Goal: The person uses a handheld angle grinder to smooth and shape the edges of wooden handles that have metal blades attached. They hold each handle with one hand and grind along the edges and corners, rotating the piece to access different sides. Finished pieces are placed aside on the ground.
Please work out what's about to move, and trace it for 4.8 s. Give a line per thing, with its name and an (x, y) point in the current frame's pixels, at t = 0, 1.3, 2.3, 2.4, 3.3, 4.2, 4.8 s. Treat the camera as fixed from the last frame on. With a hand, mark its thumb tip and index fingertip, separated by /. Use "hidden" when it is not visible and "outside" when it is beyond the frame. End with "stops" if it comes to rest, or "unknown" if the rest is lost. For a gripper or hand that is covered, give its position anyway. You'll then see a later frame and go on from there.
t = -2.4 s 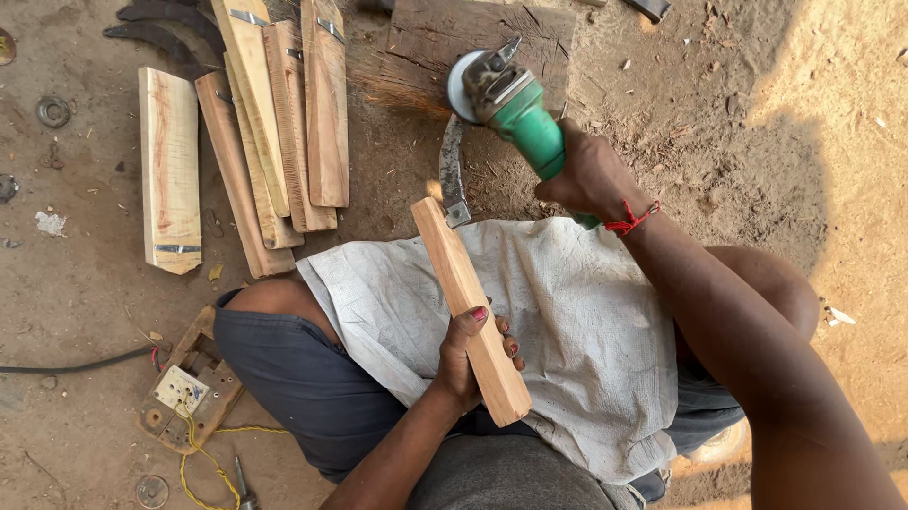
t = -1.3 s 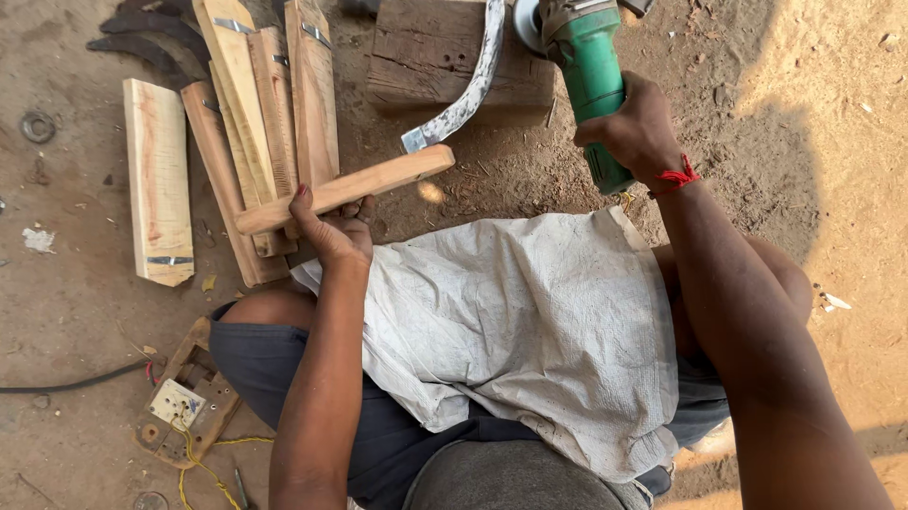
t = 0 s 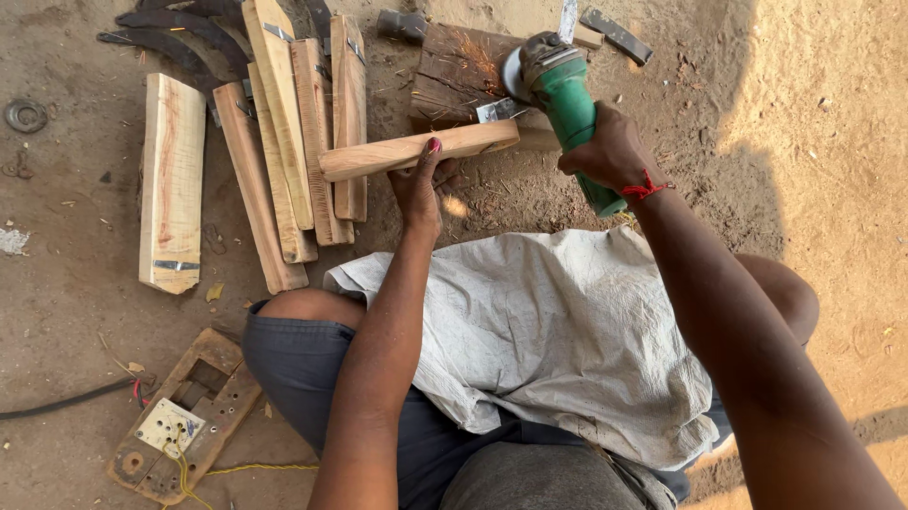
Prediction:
green angle grinder: (567, 111) (569, 122) (584, 137) (588, 139) (610, 112) (571, 129) (520, 167)
reddish wooden handle with curved blade: (418, 149) (412, 150) (409, 153) (407, 155) (375, 173) (288, 145) (298, 169)
left hand: (435, 139)/(426, 138) (445, 145)/(434, 146) (442, 150)/(430, 151) (438, 151)/(424, 155) (424, 163)/(391, 167) (368, 155)/(309, 134) (376, 168)/(319, 162)
right hand: (566, 168)/(585, 129) (565, 180)/(585, 145) (596, 192)/(613, 152) (595, 198)/(613, 159) (613, 169)/(632, 135) (578, 186)/(594, 150) (541, 228)/(545, 180)

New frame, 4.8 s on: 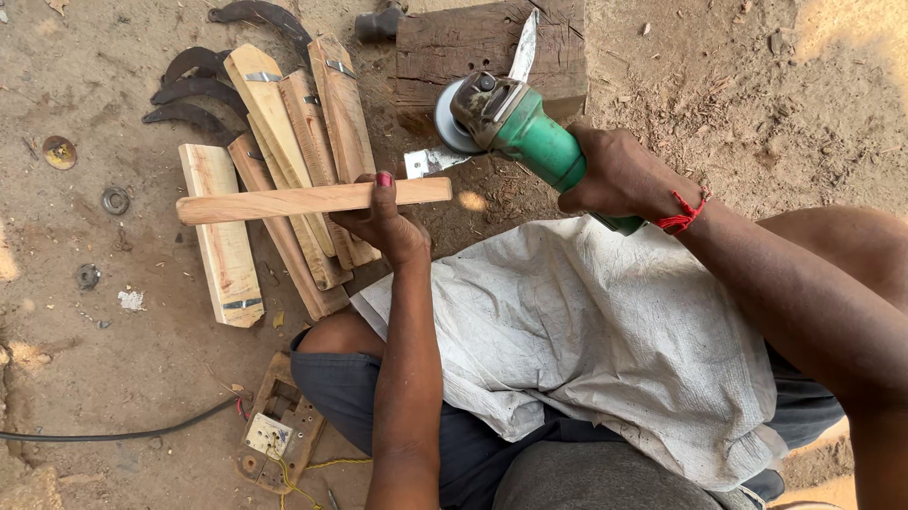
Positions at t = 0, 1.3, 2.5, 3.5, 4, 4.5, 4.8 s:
green angle grinder: (536, 142) (548, 139) (551, 131) (647, 29) (637, 23) (587, 61) (566, 126)
reddish wooden handle with curved blade: (315, 198) (308, 190) (308, 194) (277, 158) (498, 270) (501, 275) (487, 268)
left hand: (384, 181)/(336, 185) (383, 173)/(325, 178) (388, 177)/(328, 176) (331, 178)/(272, 144) (503, 283)/(484, 239) (512, 284)/(493, 238) (492, 277)/(483, 238)
right hand: (571, 205)/(569, 148) (577, 205)/(586, 156) (578, 195)/(585, 145) (639, 94)/(660, 46) (639, 92)/(664, 44) (610, 121)/(617, 72) (613, 172)/(600, 125)

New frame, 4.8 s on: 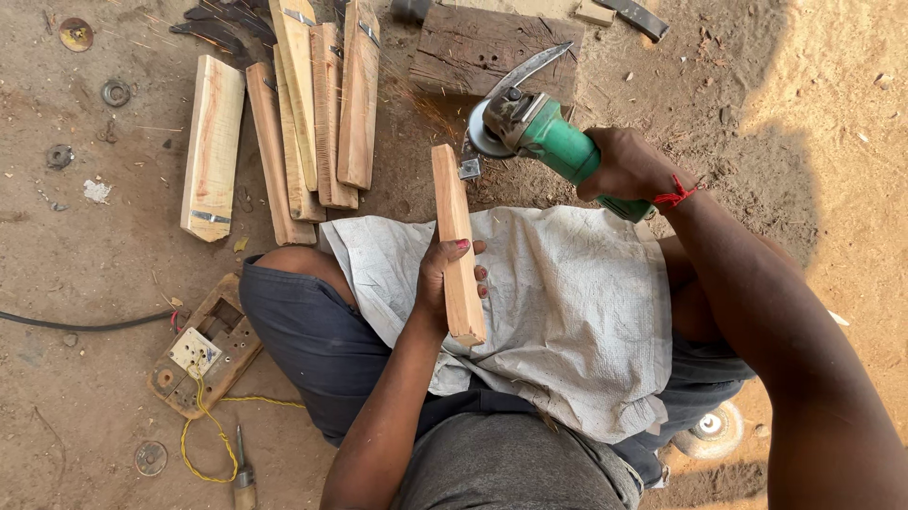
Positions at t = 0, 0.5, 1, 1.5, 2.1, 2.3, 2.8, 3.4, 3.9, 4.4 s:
green angle grinder: (553, 144) (608, 86) (624, 73) (562, 113) (550, 128) (577, 81) (598, 109) (573, 112) (645, 65) (808, 15)
reddish wooden handle with curved blade: (457, 244) (472, 247) (448, 177) (366, 166) (312, 149) (304, 141) (457, 256) (478, 258) (427, 210) (348, 16)
left hand: (460, 248)/(460, 220) (472, 244)/(475, 225) (491, 232)/(445, 150) (336, 175)/(309, 154) (281, 128)/(265, 126) (275, 120)/(263, 113) (479, 281)/(464, 281) (503, 297)/(491, 273) (483, 219)/(407, 170) (401, 21)/outside
right hand: (584, 192)/(582, 152) (605, 145)/(630, 113) (607, 131)/(629, 106) (572, 179)/(584, 143) (568, 186)/(576, 147) (586, 138)/(601, 100) (616, 170)/(623, 127) (586, 165)/(599, 131) (619, 117)/(638, 93) (739, 69)/(763, 32)

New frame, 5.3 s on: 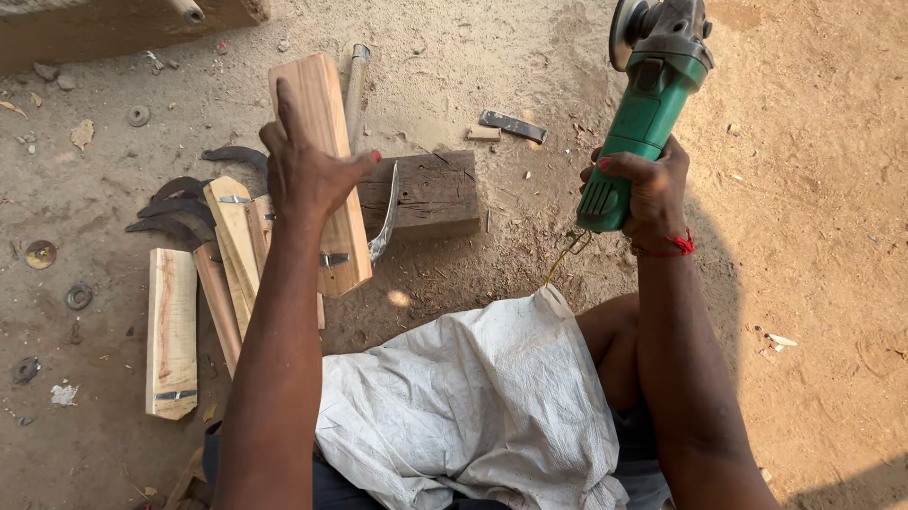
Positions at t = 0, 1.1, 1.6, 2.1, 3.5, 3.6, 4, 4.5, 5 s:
green angle grinder: (653, 106) (622, 186) (613, 190) (606, 194) (608, 119) (588, 127) (518, 183) (502, 205) (494, 219)
reddish wooden handle with curved blade: (322, 173) (265, 262) (96, 372) (120, 339) stops
pale wooden handle with curved blade: (218, 305) (218, 305) (218, 305) (213, 320) (346, 392) (365, 373) (402, 323) stops
left hand: (371, 166)/(269, 92) (300, 281)/(273, 210) (170, 320)/(98, 305) (261, 345)/(236, 338) (386, 421)/(357, 362) (397, 403)/(398, 368) (422, 344)/(421, 318) stops

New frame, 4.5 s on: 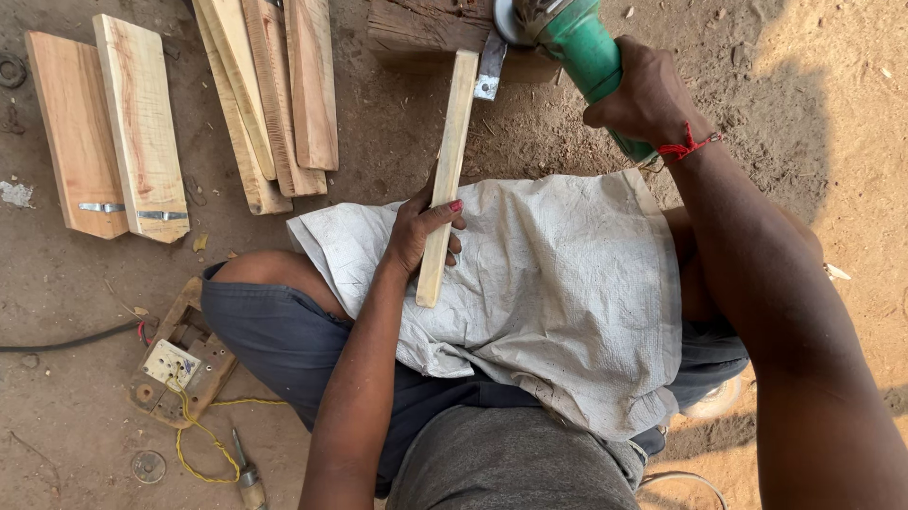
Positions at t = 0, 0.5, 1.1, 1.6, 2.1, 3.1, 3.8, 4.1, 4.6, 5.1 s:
green angle grinder: (585, 50) (567, 68) (568, 70) (568, 64) (566, 60) (552, 38) (548, 49) (543, 52) (552, 21) (549, 55)
pale wooden handle with curved blade: (447, 177) (447, 177) (446, 177) (447, 175) (447, 173) (457, 169) (452, 173) (446, 173) (445, 147) (445, 147)
left hand: (458, 207)/(456, 183) (457, 207)/(453, 180) (456, 207)/(449, 178) (469, 199)/(451, 171) (464, 203)/(451, 175) (476, 186)/(456, 174) (470, 192)/(456, 169) (464, 193)/(450, 174) (553, 111)/(554, 121) (584, 70)/(584, 85)
right hand: (596, 117)/(611, 64) (592, 125)/(607, 72) (592, 126)/(606, 74) (587, 123)/(602, 69) (587, 123)/(606, 65) (580, 103)/(600, 55) (582, 108)/(598, 57) (579, 112)/(595, 64) (564, 98)/(590, 56) (563, 139)/(582, 38)

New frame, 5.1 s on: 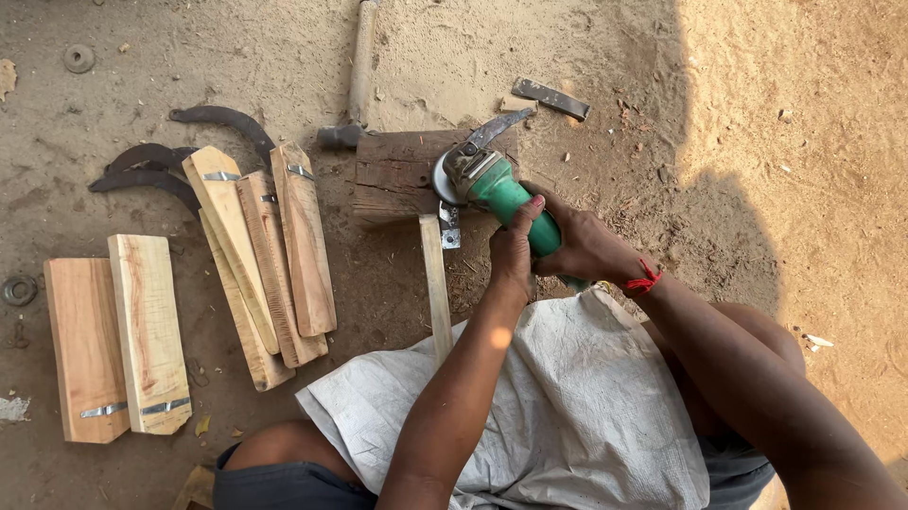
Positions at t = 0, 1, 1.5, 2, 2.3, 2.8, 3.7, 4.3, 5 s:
green angle grinder: (504, 198) (500, 191) (508, 200) (508, 196) (510, 192) (510, 190) (511, 208) (501, 227) (515, 233)
left hand: (536, 205)/(538, 211) (531, 192)/(533, 184) (537, 204)/(539, 192) (541, 210)/(546, 198) (544, 205)/(546, 194) (541, 194)/(543, 189) (561, 237)/(552, 217) (546, 252)/(535, 234) (560, 262)/(550, 246)
right hand: (532, 266)/(528, 185) (536, 252)/(522, 175) (545, 257)/(529, 188) (546, 257)/(534, 189) (544, 254)/(532, 186) (578, 323)/(561, 262) outside outside/(472, 509) (466, 501)/(471, 491)

